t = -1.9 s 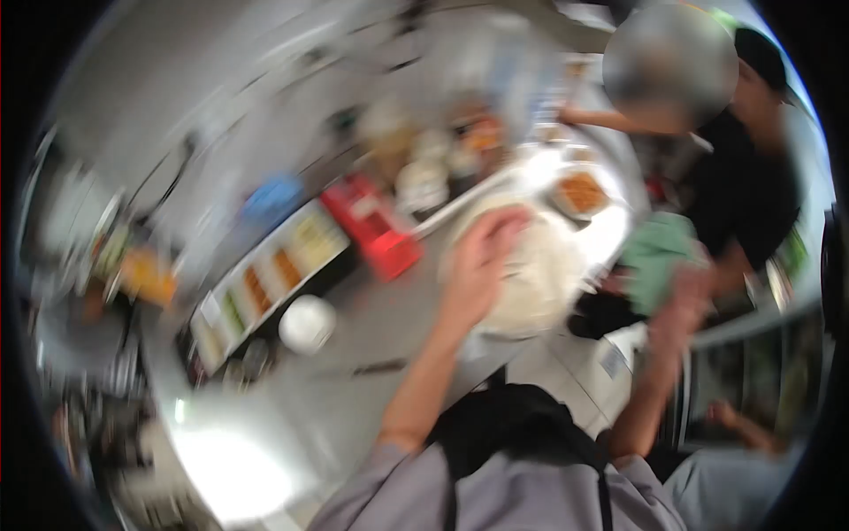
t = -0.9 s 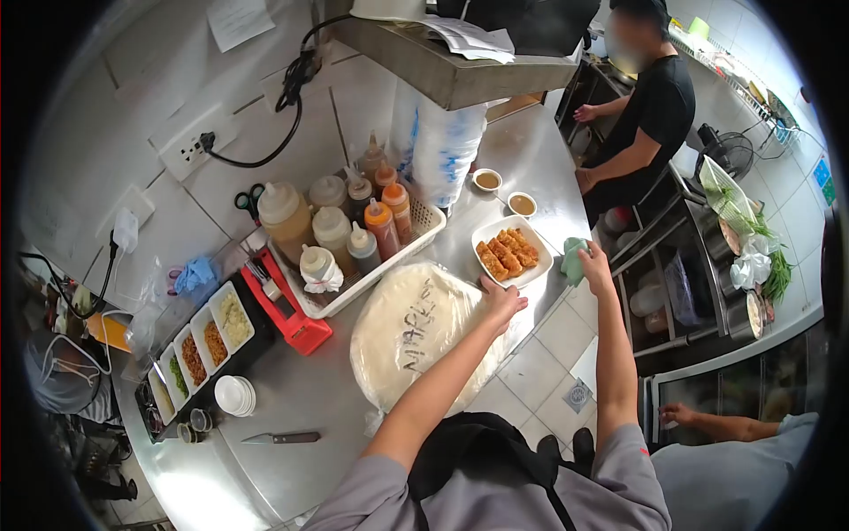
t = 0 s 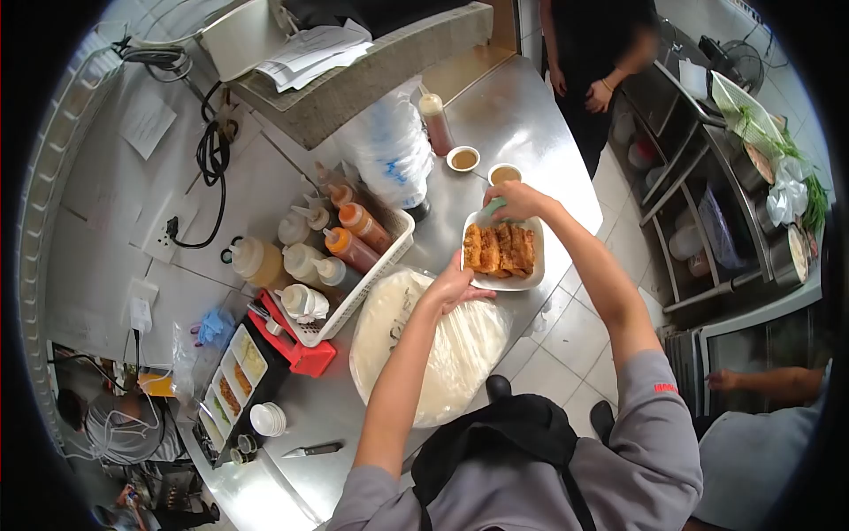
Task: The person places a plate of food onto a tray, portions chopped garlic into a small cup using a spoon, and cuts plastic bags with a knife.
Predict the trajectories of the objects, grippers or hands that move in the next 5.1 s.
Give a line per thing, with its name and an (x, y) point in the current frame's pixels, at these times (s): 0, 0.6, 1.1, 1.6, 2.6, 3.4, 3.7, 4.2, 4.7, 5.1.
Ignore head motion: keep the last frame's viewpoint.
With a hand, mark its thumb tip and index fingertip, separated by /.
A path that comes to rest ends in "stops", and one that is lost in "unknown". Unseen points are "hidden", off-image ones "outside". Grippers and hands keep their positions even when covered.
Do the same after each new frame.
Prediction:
green cloth: (494, 208) (558, 251) (541, 277) (523, 316) (529, 274) (526, 275) (523, 258) (447, 232) (440, 235) (437, 237)
white square plate of fried rolls: (503, 250) (519, 246) (528, 269) (547, 295) (519, 87) (445, 101) stops
left hand: (474, 276)/(472, 247) (476, 267)/(476, 266) (466, 247)/(472, 248) (479, 273)/(491, 271) (484, 125)/(487, 126) (499, 133)/(480, 138) (489, 263)/(491, 251) (408, 422)/(407, 402) (382, 442)/(375, 432) (325, 443)/(321, 435)
right hand: (496, 218)/(486, 204) (566, 247)/(567, 241) (558, 283)/(564, 278) (558, 312)/(540, 294) (558, 228)/(551, 216) (542, 253)/(532, 236) (526, 237)/(521, 228) (444, 251)/(430, 239) stops

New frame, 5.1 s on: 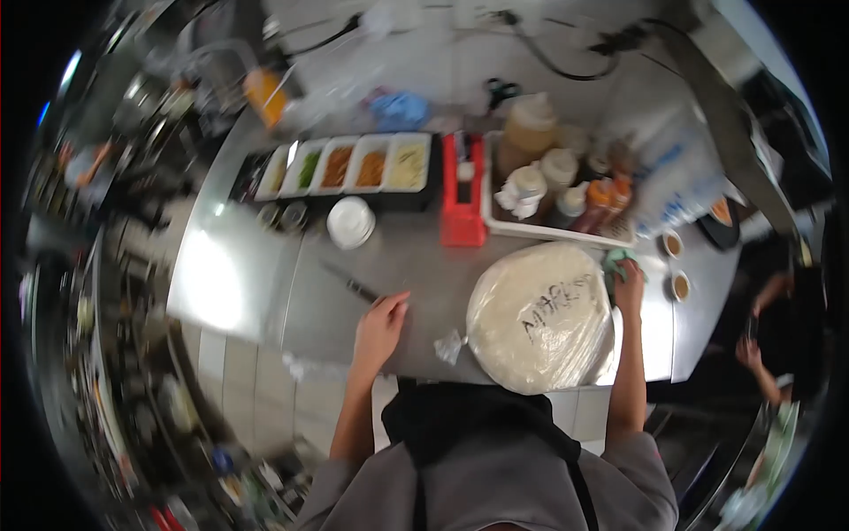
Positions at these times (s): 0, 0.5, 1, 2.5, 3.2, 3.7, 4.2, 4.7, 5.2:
green cloth: (616, 264) (485, 256) (457, 266) stops
clear plastic bag: hidden hidden hidden (371, 305) (372, 313) (391, 312) stops
small white cup: (350, 220) (350, 220) (350, 220) (350, 220) (350, 220) (350, 220) (345, 219) (355, 184) (364, 173)
metal spoon: hidden hidden hidden hidden hidden (400, 158) (378, 163) (410, 151) (429, 156)
dark-handled knife: (353, 284) (353, 285) (350, 286) (258, 280) (258, 280) hidden hidden hidden hidden
left hand: (406, 305)/(407, 294) (374, 315)/(382, 307) (380, 303)/(378, 285) (326, 307)/(333, 296) (310, 292)/(292, 259) (339, 219)/(330, 218) (327, 212)/(326, 209) (338, 186)/(339, 180) (349, 169)/(348, 165)
right hand: (617, 274)/(618, 263) (567, 209)/(574, 191) (687, 111)/(694, 121) (389, 315)/(399, 275) (403, 280)/(409, 257) (396, 158)/(406, 153) (377, 176)/(384, 167) (424, 136)/(424, 141) (438, 142)/(436, 151)

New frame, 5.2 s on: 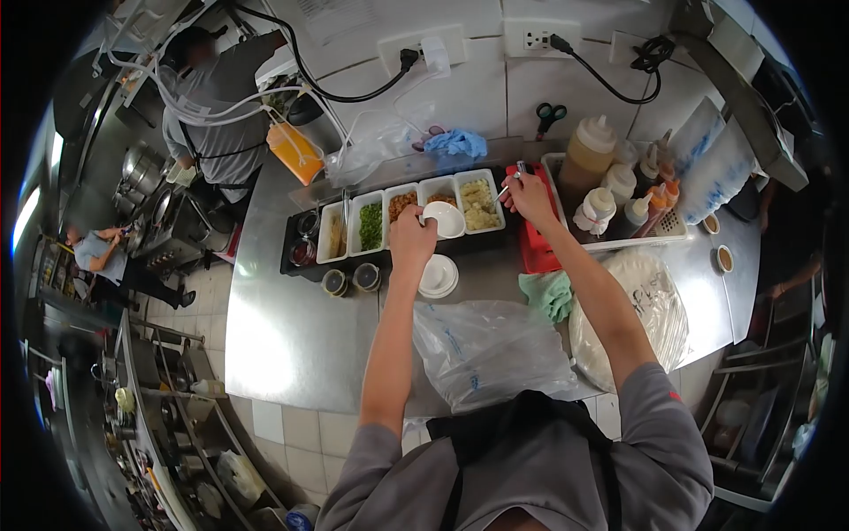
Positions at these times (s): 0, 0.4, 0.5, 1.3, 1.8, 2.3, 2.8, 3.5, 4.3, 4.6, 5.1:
small white cup: (442, 220) (439, 216) (439, 216) (464, 203) (469, 204) (470, 206) (478, 233) (730, 282) (741, 258) stops
metal spoon: (503, 192) (501, 197) (498, 199) (484, 181) (484, 185) (485, 184) (501, 207) (499, 224) stops
left hand: (428, 219)/(423, 214) (424, 215)/(418, 210) (425, 216)/(420, 211) (449, 207)/(450, 202) (450, 207)/(452, 203) (452, 209)/(453, 203) (460, 231)/(461, 225) (546, 295)/(547, 265) (471, 393)/(456, 362) (485, 409)/(475, 372) (480, 400)/(476, 370)
right hand: (508, 177)/(505, 186) (513, 176)/(509, 185) (516, 174)/(511, 183) (501, 169)/(499, 165) (499, 183)/(500, 177) (507, 177)/(504, 172) (517, 204)/(526, 200) (744, 289)/(737, 289) (754, 275)/(751, 271) (701, 271)/(692, 278) (717, 268)/(718, 267)

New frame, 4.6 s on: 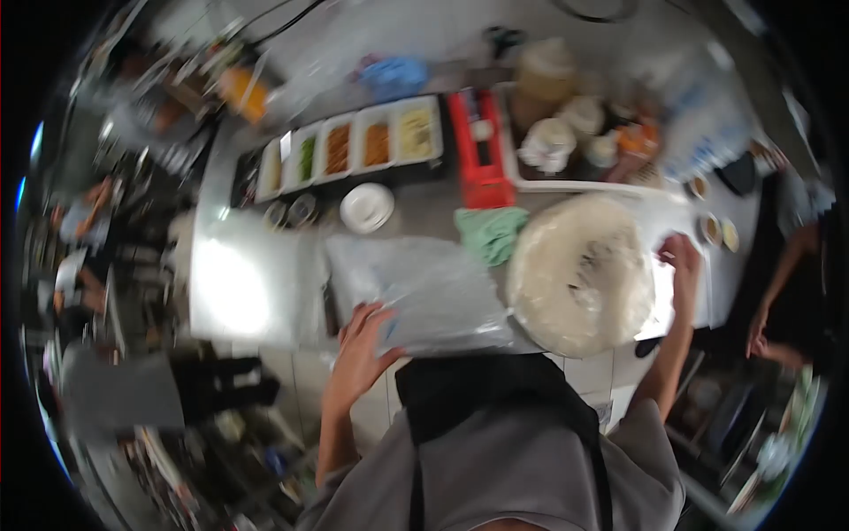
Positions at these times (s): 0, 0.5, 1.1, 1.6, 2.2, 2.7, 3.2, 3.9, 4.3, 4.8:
clear plastic bag: (415, 295) (415, 295) (415, 295) (428, 290) (411, 287) (411, 286) (404, 286) (427, 305) stops
left hand: (400, 354)/(389, 312) (394, 343)/(390, 310) (408, 352)/(407, 317) (395, 304)/(395, 292) (394, 320)/(392, 308) (407, 339)/(403, 307) (422, 338)/(421, 304) (441, 336)/(442, 310) (442, 338)/(441, 304) (432, 332)/(433, 304)
right hand: (676, 235)/(663, 240) (701, 238)/(703, 237) (710, 235)/(709, 229) (703, 228)/(688, 234) (441, 340)/(437, 330) (451, 308)/(446, 289) (455, 321)/(452, 310) (480, 307)/(483, 299) (499, 285)/(498, 280) (502, 265)/(501, 261)

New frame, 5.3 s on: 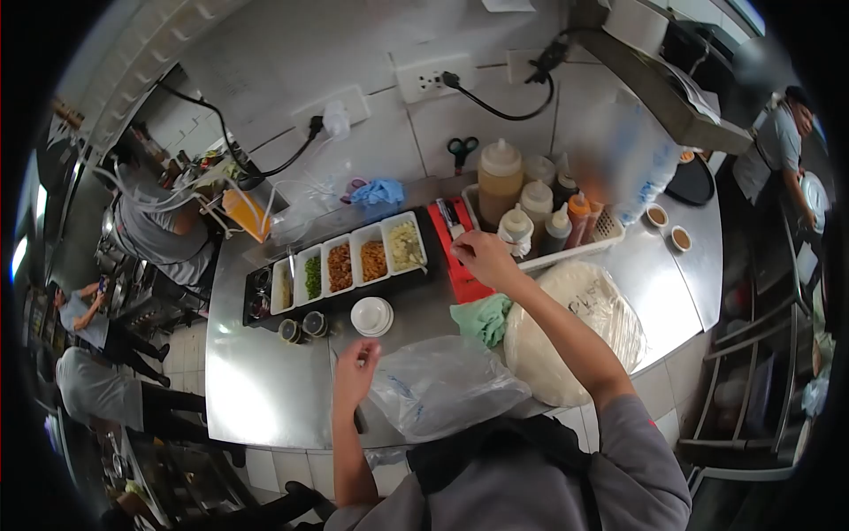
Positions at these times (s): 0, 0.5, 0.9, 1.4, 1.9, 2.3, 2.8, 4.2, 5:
small white cup: (371, 316) (372, 314) (373, 315) (358, 319) (363, 276) (373, 262) (387, 249) (364, 260) (389, 246)
metal spoon: (419, 262) (412, 250) (407, 236) (415, 248) (418, 252) (419, 246) (393, 229) (418, 241) (388, 237)
left hand: (381, 352)/(375, 342) (375, 336)/(370, 329) (371, 332)/(366, 329) (355, 332)/(350, 330) (361, 291)/(354, 289) (370, 273)/(363, 270) (378, 264)/(378, 261) (357, 277)/(352, 275) (377, 266)/(376, 261)
right hand: (454, 255)/(457, 253) (423, 258)/(424, 255) (414, 244)/(417, 239) (424, 244)/(427, 244) (426, 252)/(429, 243) (431, 236)/(435, 237) (415, 235)/(409, 228) (431, 227)/(430, 233) (411, 245)/(404, 235)

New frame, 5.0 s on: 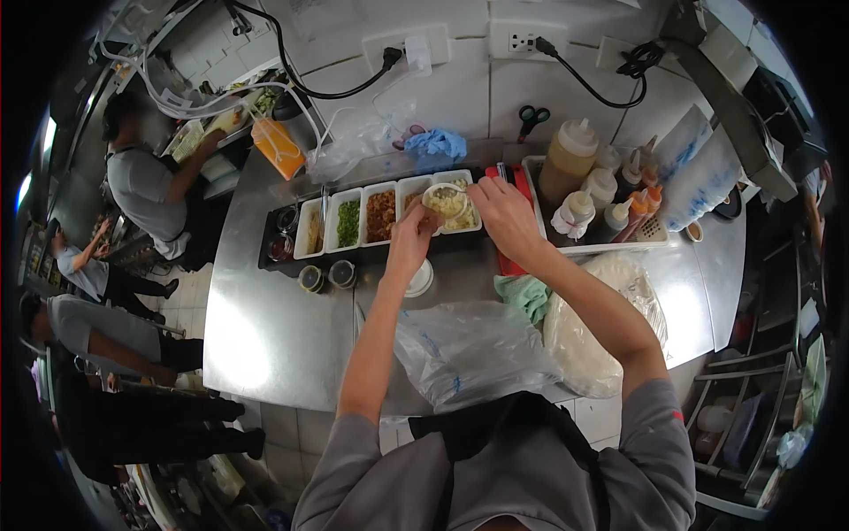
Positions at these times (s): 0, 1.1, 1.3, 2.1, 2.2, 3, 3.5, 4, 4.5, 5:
clear plastic bag: (474, 352) (474, 352) (474, 352) (474, 352) (474, 352) (476, 339) (463, 342) (452, 356) (455, 371) (452, 369)
small white cup: (444, 202) (626, 311) (671, 306) (713, 251) (713, 251) hidden hidden hidden hidden hidden
metal spoon: (456, 192) (473, 222) stops
left hand: (433, 221)/(433, 215) (621, 325)/(627, 306) (610, 334)/(621, 299) (428, 352)/(424, 334) (445, 373)/(438, 353) (466, 353)/(463, 337) (460, 373)/(464, 364) (443, 397)/(452, 380) (423, 306)/(423, 306) (378, 343)/(382, 346)
right hand: (482, 206)/(478, 194) (652, 310)/(643, 315) (689, 314)/(681, 316) (730, 354)/(725, 363) (728, 368)/(728, 374) (573, 358)/(574, 355) (526, 364)/(526, 357) (524, 361)/(515, 345) (502, 352)/(511, 367) (528, 315)/(530, 331)

